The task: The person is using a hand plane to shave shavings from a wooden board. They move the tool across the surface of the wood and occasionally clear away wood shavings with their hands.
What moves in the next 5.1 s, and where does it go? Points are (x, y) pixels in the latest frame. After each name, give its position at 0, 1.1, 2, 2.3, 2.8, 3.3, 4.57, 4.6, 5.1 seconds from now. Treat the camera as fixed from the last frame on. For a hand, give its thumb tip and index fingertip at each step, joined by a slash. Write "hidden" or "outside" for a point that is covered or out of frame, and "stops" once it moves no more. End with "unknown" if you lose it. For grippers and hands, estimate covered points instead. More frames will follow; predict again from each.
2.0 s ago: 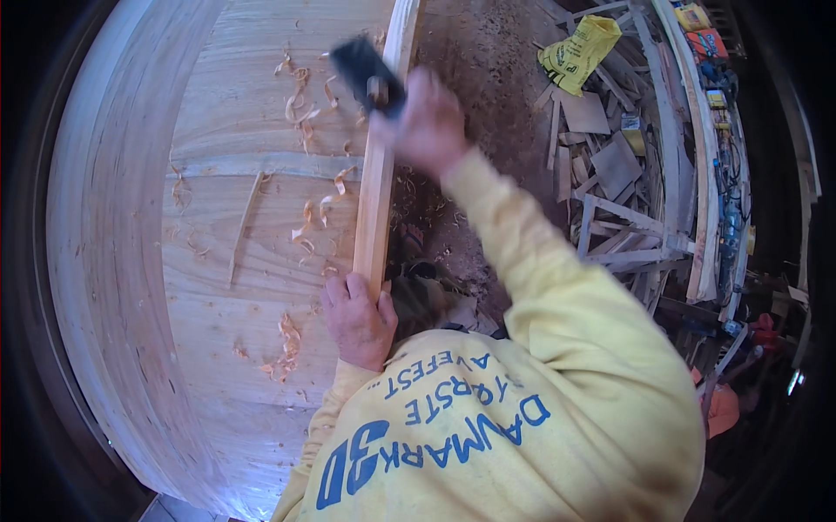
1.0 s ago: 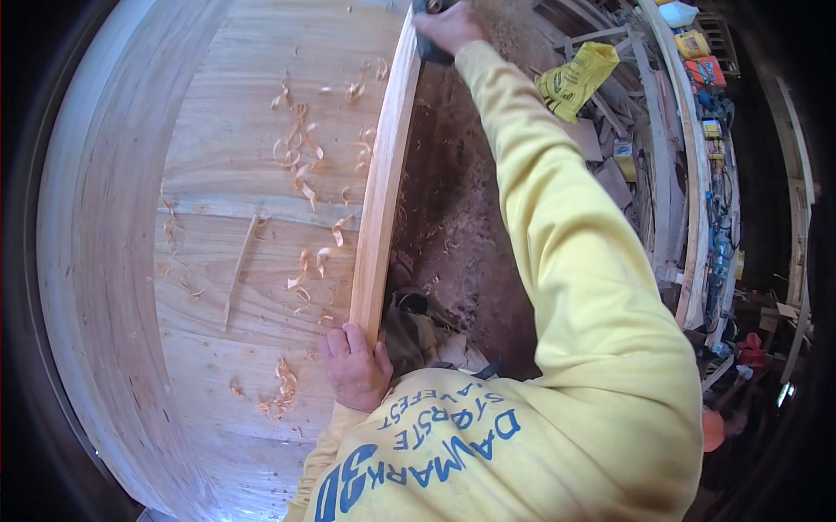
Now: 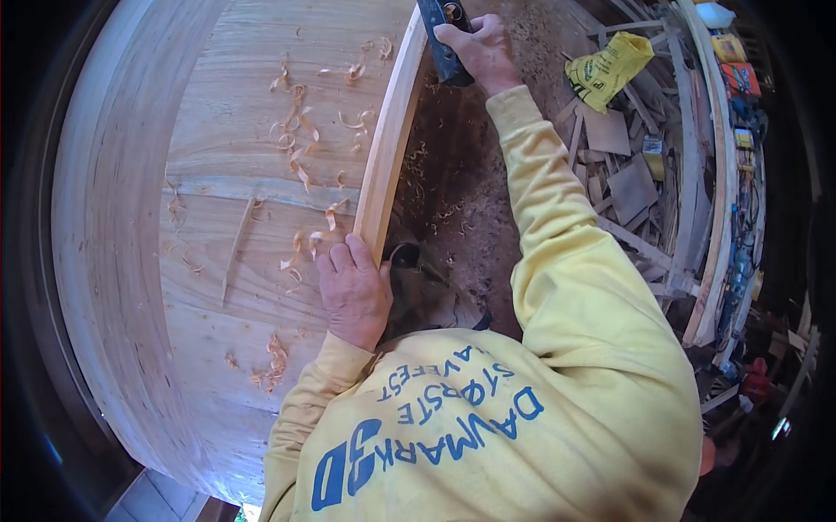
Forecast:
black wooden hand plane: (447, 31) (439, 28) (390, 156) (452, 67) (460, 76) (440, 85) (427, 23) (418, 45) (445, 4)
left hand: (384, 264)/(355, 230) (372, 297)/(356, 270) (373, 303)/(353, 273) (374, 298)/(355, 266) (376, 296)/(359, 266) (378, 293)/(360, 262) (376, 302)/(351, 266) stops
right hand: (438, 26)/(463, 28) (428, 56)/(464, 47) (395, 191)/(431, 153) (425, 46)/(462, 39) (433, 57)/(470, 50) (420, 67)/(458, 57) (423, 46)/(457, 34) (416, 77)/(452, 59) (433, 23)/(471, 16)

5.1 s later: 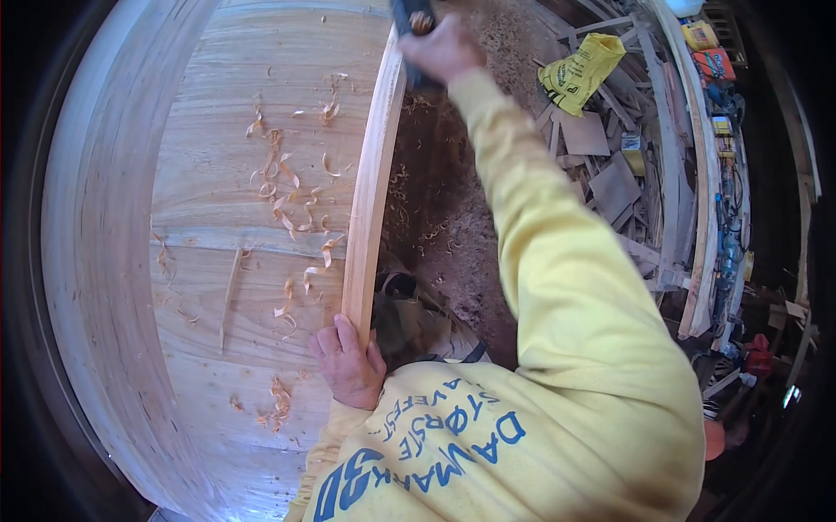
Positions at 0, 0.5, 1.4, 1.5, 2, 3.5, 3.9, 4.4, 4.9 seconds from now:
black wooden hand plane: (417, 26) (442, 30) (375, 92) (366, 168) (429, 58) (432, 297) (460, 252) (360, 285) (363, 239)
left hand: (370, 334)/(344, 309) (371, 332)/(345, 307) (369, 333)/(341, 309) (370, 333)/(342, 309) (360, 327)/(335, 302) (336, 351)/(324, 321) (347, 348)/(328, 320) (358, 344)/(335, 318) (361, 340)/(338, 319)
right hand: (406, 48)/(444, 36) (427, 5)/(453, 11) (370, 135)/(407, 104) (371, 190)/(408, 151) (442, 48)/(445, 55) (438, 299)/(438, 303) (458, 252)/(466, 249) (373, 316)/(398, 279) (368, 278)/(402, 238)

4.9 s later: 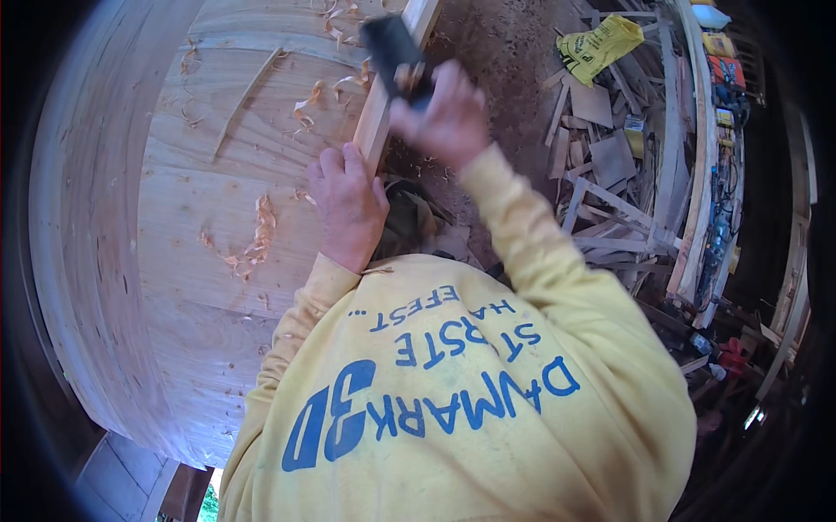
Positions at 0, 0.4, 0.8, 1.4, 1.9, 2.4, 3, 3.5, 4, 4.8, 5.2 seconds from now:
black wooden hand plane: (400, 65) (449, 1) (451, 11) (462, 140) (455, 148) (458, 149) (477, 112) outside outside outside outside
left hand: (369, 176)/(353, 140) (374, 178)/(354, 140) (371, 178)/(352, 139) (340, 199)/(331, 164) (322, 223)/(321, 206) (314, 247)/(311, 231) (377, 100)/(377, 72) (404, 70)/(398, 33) (407, 80)/(401, 35) stops
right hand: (395, 102)/(435, 74) (428, 23)/(461, 15) (439, 2)/(473, 4) (461, 136)/(467, 143) (456, 144)/(462, 148) (456, 143)/(465, 146) (475, 107)/(481, 112) outside outside outside outside

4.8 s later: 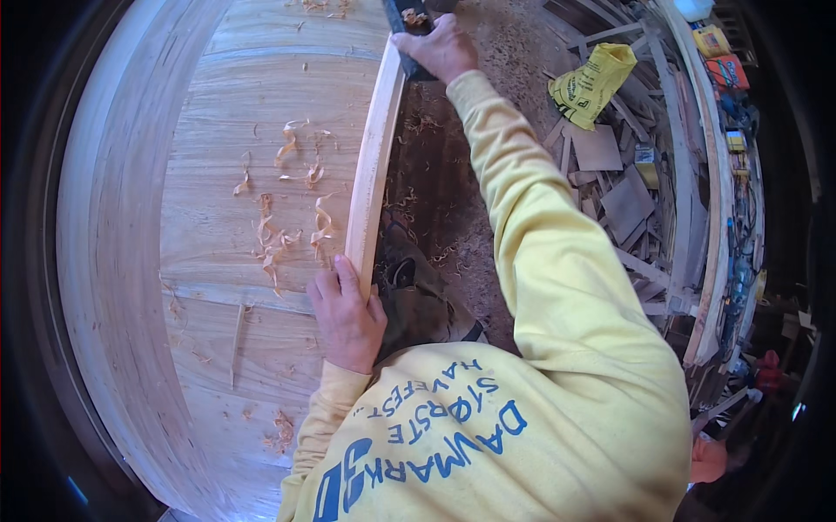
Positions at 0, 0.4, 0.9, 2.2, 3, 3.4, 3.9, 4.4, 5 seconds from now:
black wooden hand plane: (411, 22) (390, 136) (381, 173) (363, 192) (382, 90) (346, 197) (349, 204) (341, 214) (362, 153)
right hand: (386, 43)/(423, 35) (386, 160)/(423, 136) (375, 202)/(411, 172) (364, 218)/(402, 180) (377, 88)/(418, 75) (354, 223)/(390, 186) (349, 223)/(389, 186) (346, 232)/(386, 193) (358, 181)/(400, 154)

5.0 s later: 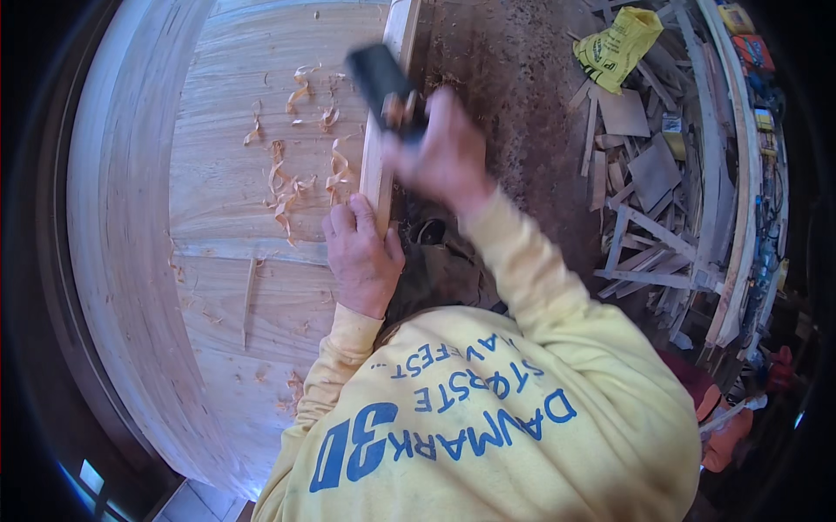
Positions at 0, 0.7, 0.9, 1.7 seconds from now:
black wooden hand plane: (389, 94) outside (405, 26) (395, 83)
right hand: (385, 122)/(430, 96) outside (396, 61)/(436, 44) (399, 104)/(438, 85)

